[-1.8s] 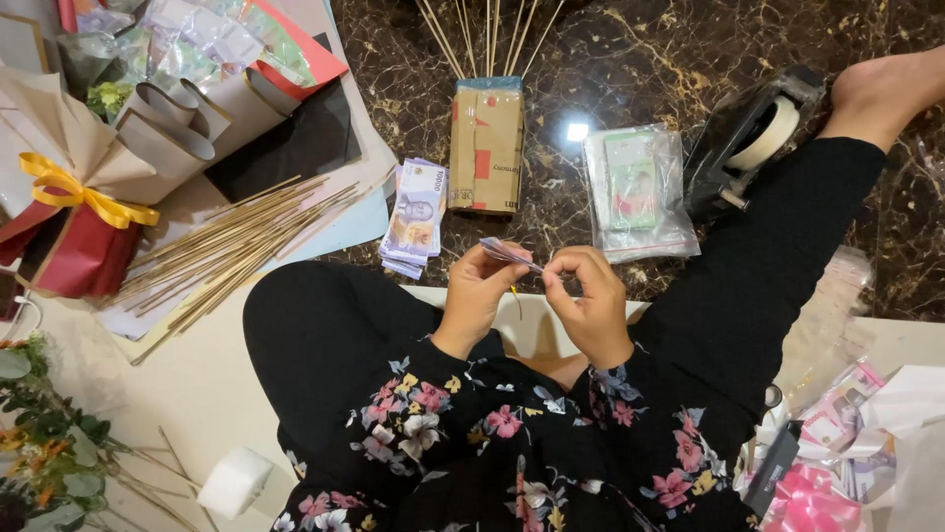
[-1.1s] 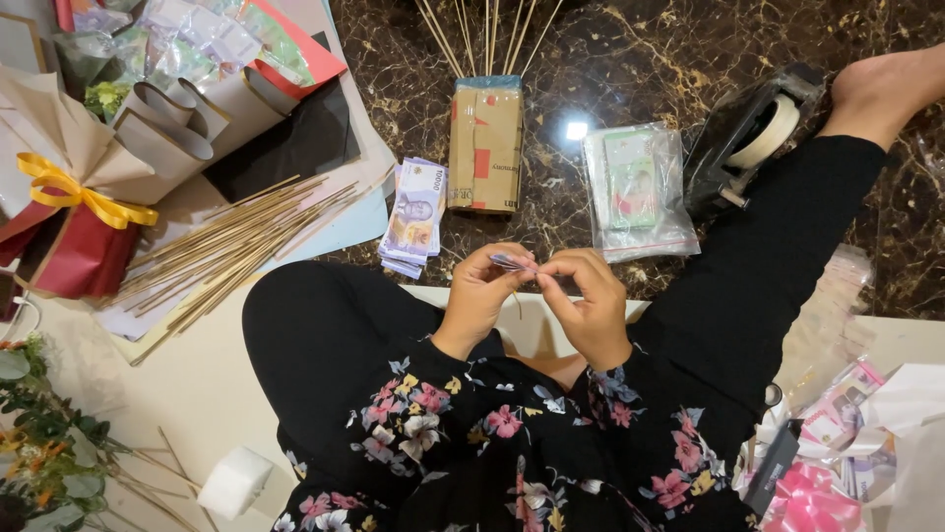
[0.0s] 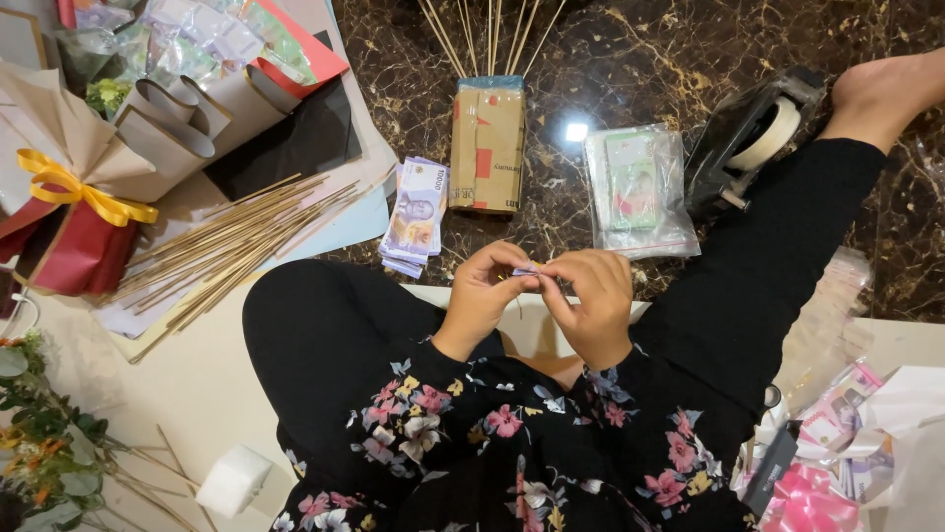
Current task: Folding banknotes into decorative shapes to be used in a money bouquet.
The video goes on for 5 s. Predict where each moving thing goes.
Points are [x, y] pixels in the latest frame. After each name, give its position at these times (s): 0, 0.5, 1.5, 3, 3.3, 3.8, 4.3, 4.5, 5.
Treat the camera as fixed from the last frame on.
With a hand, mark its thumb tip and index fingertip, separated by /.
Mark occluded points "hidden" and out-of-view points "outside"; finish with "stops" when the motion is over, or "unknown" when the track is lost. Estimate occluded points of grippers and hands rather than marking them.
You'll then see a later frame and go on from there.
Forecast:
pleated purple banknote: [529, 272] [529, 274] [532, 270] [508, 249] [510, 251] [511, 249] [512, 253] [510, 253] [505, 249]
gold twist tie: hidden [532, 268] [552, 258] hidden hidden hidden hidden hidden hidden
left hand: [545, 283]/[528, 270] [533, 280]/[525, 276] [518, 268]/[514, 266] [509, 256]/[515, 253] [518, 254]/[517, 245] [508, 248]/[510, 238] [530, 261]/[527, 250] stops
right hand: [538, 270]/[542, 270] [538, 270]/[540, 270] [556, 268]/[556, 266] [540, 261]/[525, 264] [540, 264]/[524, 267] [551, 268]/[546, 264] [544, 272]/[546, 249] [544, 272]/[543, 250] [542, 271]/[541, 258]

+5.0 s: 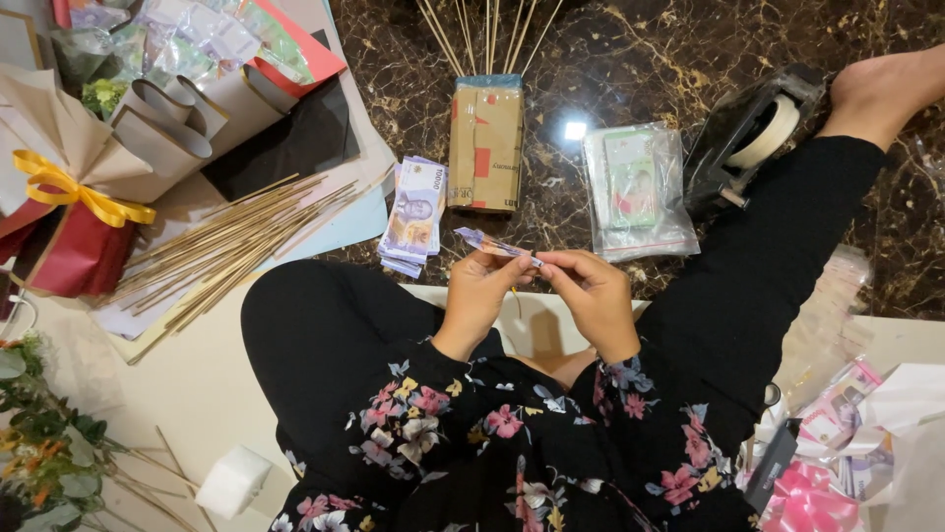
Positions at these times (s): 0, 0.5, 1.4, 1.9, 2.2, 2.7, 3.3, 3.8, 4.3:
pleated purple banknote: [505, 248] [500, 243] [507, 242] [506, 244] [508, 245] [522, 250] [527, 253] [538, 275] [540, 285]
gold twist tie: hidden [548, 247] [547, 252] [540, 258] hidden hidden hidden [534, 266] [539, 270]
left hand: [527, 260]/[525, 256] [533, 261]/[527, 263] [526, 258]/[522, 258] [516, 252]/[512, 250] [509, 249]/[507, 247] [532, 264]/[529, 259] [531, 269]/[531, 264] [524, 262]/[524, 252] [530, 268]/[531, 263]
right hand: [541, 270]/[540, 258] [546, 267]/[555, 242] [541, 274]/[541, 272] [539, 278]/[539, 276] [537, 280]/[537, 278] [541, 270]/[540, 265] [540, 269]/[542, 266] [536, 274]/[536, 272] [543, 269]/[541, 262]

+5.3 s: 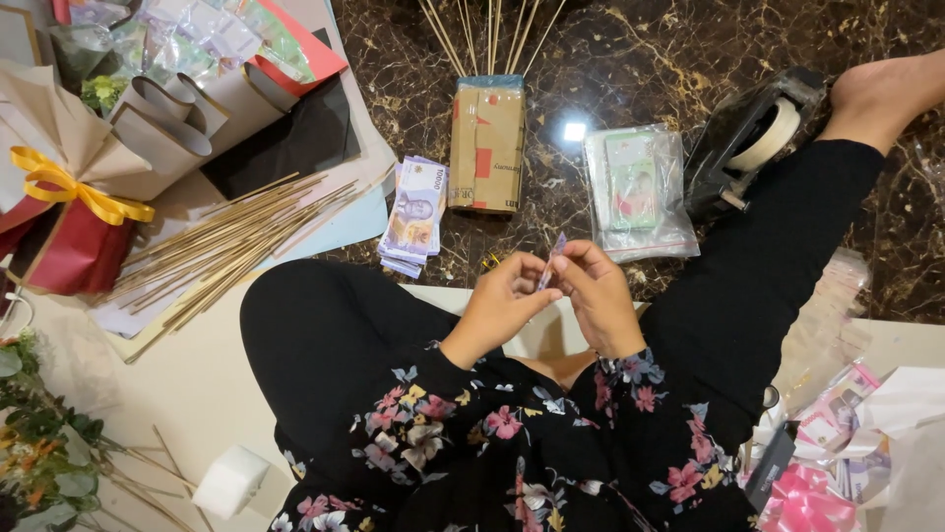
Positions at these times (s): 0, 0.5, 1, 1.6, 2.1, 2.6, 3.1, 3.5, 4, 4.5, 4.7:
left hand: [552, 294]/[546, 271] [549, 282]/[560, 272] [542, 279]/[555, 272] [537, 273]/[545, 272] [541, 277]/[547, 271] [545, 282]/[550, 279] [541, 279]/[547, 276] [543, 278]/[547, 276] [544, 280]/[548, 282] stops
right hand: [557, 258]/[560, 248] [561, 256]/[556, 242] [560, 257]/[559, 244] [560, 256]/[566, 234] [548, 260]/[548, 264] [552, 261]/[550, 265] [540, 261]/[541, 259] [541, 266]/[543, 259] [549, 259]/[552, 265] [560, 254]/[559, 257] [565, 252]/[564, 254]

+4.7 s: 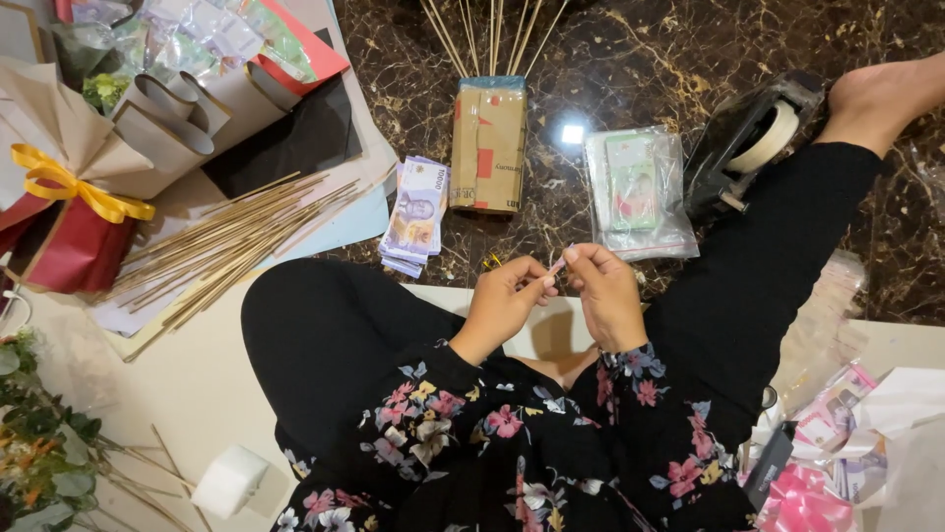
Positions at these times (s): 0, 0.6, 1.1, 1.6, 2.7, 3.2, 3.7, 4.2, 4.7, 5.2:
pleated purple banknote: [557, 266] [566, 260] [566, 276] [577, 267] [540, 287] [523, 282] [528, 280] [522, 269] [521, 276] [529, 285]
left hand: [551, 284]/[554, 284] [548, 278]/[550, 276] [547, 290]/[552, 269] [544, 297]/[547, 279] [544, 289]/[544, 277] [532, 273]/[531, 262] [532, 268]/[529, 263] [413, 207]/[390, 192] [434, 224]/[395, 201] [399, 209]/[397, 206]
right hand: [568, 252]/[568, 253] [550, 261]/[547, 260] [552, 251]/[554, 258] [575, 243]/[574, 251] [547, 259]/[549, 260] stops

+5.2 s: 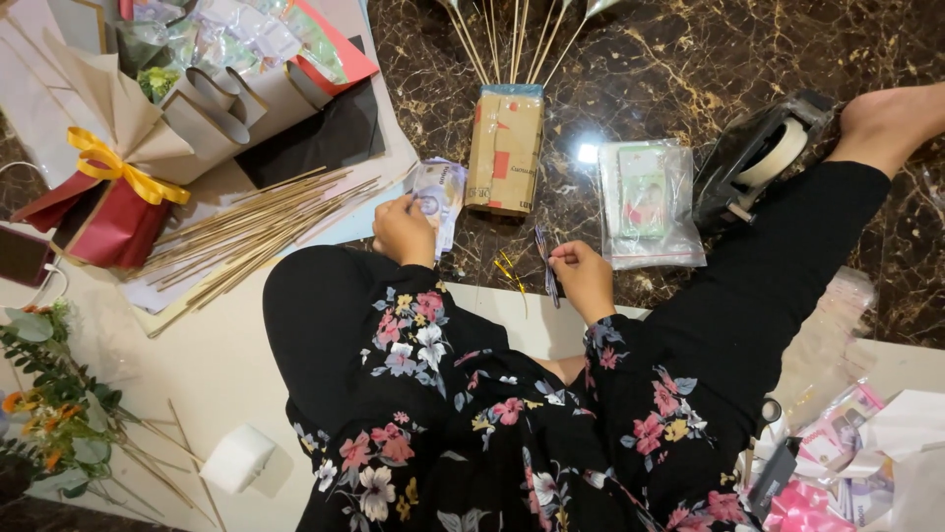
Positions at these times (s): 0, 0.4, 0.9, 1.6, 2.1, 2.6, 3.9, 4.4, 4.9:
pleated purple banknote: [548, 266] [533, 237] stops
purple 10000 banknote: [436, 189] [416, 183] [560, 287] [543, 299] [542, 303] [541, 297] [536, 299] [535, 290] [537, 282]
left hand: [418, 204]/[416, 201] [409, 196]/[403, 177] [547, 284]/[554, 274] [543, 258]/[547, 249] [537, 261]/[536, 262] [537, 267]/[540, 255] stops
right hand: [554, 263]/[556, 258] [563, 262]/[564, 255] [582, 254]/[586, 231] [559, 273]/[558, 258] [558, 271]/[551, 260] [565, 267]/[566, 256] [559, 276]/[547, 270] [550, 276]/[550, 262] [549, 272]/[551, 262]

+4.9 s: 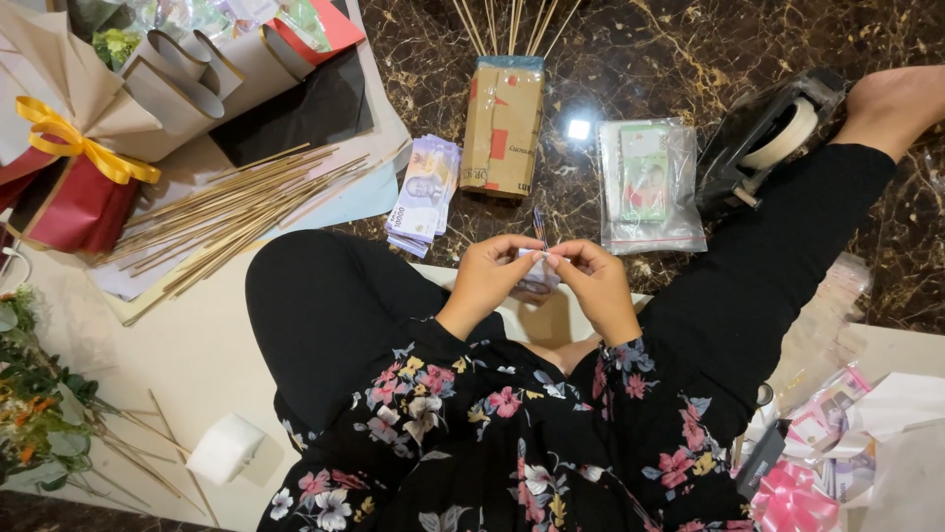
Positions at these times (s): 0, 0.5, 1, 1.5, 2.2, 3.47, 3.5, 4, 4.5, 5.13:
purple 10000 banknote: [536, 272] [539, 281] [535, 275] [535, 283] [544, 271] [549, 247] [551, 245] [565, 255] stops
right hand: [547, 261]/[549, 251] [556, 255]/[555, 247] [554, 255]/[552, 248] [549, 259]/[549, 250] [557, 255]/[567, 227] [552, 257]/[560, 240] [554, 253]/[561, 239] [554, 253]/[571, 238] stops

